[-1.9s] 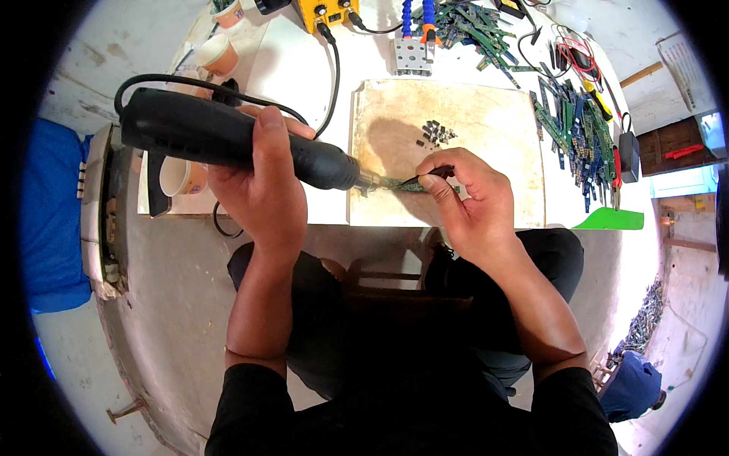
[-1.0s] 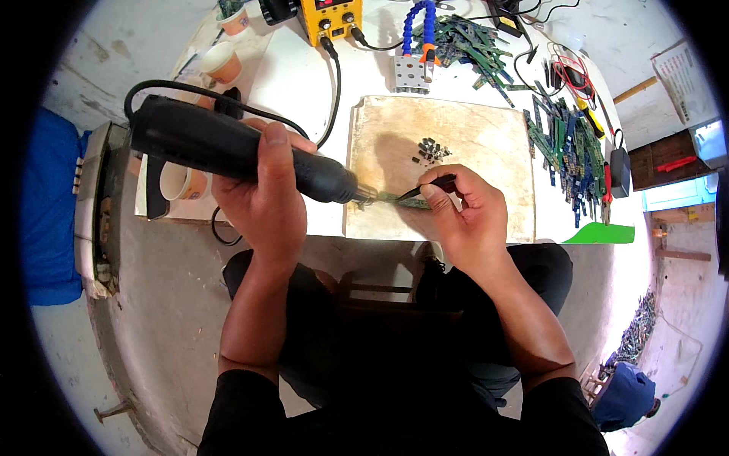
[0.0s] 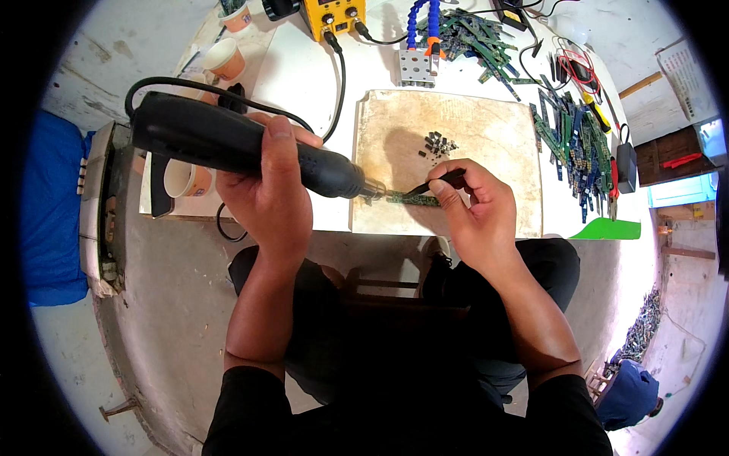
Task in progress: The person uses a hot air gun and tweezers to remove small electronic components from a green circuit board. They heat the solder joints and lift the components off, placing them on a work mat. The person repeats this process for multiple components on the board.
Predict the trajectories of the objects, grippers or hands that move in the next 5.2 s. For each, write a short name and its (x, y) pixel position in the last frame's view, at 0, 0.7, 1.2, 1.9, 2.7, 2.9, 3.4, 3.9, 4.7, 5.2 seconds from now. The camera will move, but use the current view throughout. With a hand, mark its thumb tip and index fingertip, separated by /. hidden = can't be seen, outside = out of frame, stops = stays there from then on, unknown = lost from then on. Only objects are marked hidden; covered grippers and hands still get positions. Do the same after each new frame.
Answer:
black tweezers: (434, 182) (428, 193) (428, 197) (431, 192) (457, 205) (466, 218) (440, 217) (472, 220) (468, 204) (460, 191)
right hand: (437, 186)/(435, 180) (433, 196)/(432, 189) (430, 200)/(428, 196) (438, 195)/(436, 191) (463, 209)/(463, 201) (471, 221)/(472, 211) (449, 224)/(446, 220) (474, 221)/(476, 213) (471, 209)/(473, 200) (463, 199)/(462, 189)

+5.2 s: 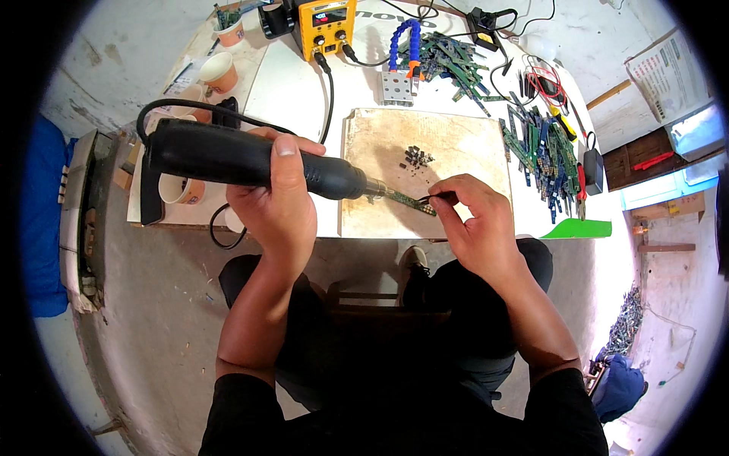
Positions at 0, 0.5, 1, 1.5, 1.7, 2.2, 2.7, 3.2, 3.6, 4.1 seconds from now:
black hot air gun: (257, 161) (256, 160) (257, 159) (258, 162) (257, 163) (284, 169) (291, 170) (284, 165) (262, 164) (254, 162)
black tweezers: (439, 196) (436, 196) (429, 193) (466, 185) (524, 119) (540, 78) hidden hidden hidden hidden
green circuit board strip: (407, 201) (407, 202) (406, 201) (430, 188) hidden hidden hidden hidden hidden hidden
left hand: (288, 137)/(281, 132) (287, 138)/(281, 133) (288, 138)/(286, 134) (285, 138)/(285, 135) (283, 141)/(284, 135) (306, 152)/(308, 144) (306, 150)/(309, 143) (303, 145)/(306, 138) (281, 139)/(285, 137) (267, 139)/(276, 135)
right hand: (442, 203)/(441, 194) (439, 200)/(438, 192) (433, 198)/(431, 191) (473, 187)/(473, 180) (518, 119)/(518, 115) (536, 79)/(537, 80) (548, 129)/(554, 135) (541, 137)/(551, 142) (502, 167)/(507, 163) (442, 232)/(440, 223)

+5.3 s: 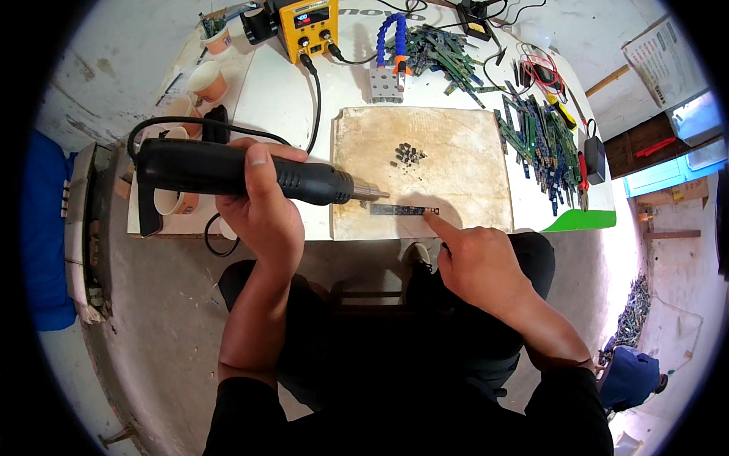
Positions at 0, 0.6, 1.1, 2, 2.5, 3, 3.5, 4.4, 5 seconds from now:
black hot air gun: (244, 172) (237, 175) (248, 176) (251, 176) (257, 176) (258, 181) (251, 178) (256, 173) (257, 174)
black tweezers: (442, 244) (481, 222) (418, 168) (426, 171) (427, 175) (431, 176) (424, 181) (422, 188) (419, 187)
left hand: (255, 146)/(268, 146) (255, 151)/(270, 151) (273, 149)/(278, 150) (282, 155)/(279, 150) (287, 155)/(289, 156) (278, 156)/(276, 152) (276, 155)/(276, 154) (289, 152)/(287, 153) (288, 155)/(290, 155)
right hand: (449, 252)/(440, 216) (473, 224)/(465, 200) (429, 173)/(415, 161) (431, 174)/(426, 165) (430, 180)/(426, 169) (429, 182)/(429, 170) (427, 186)/(425, 176) (422, 195)/(420, 185) (421, 194)/(419, 185)

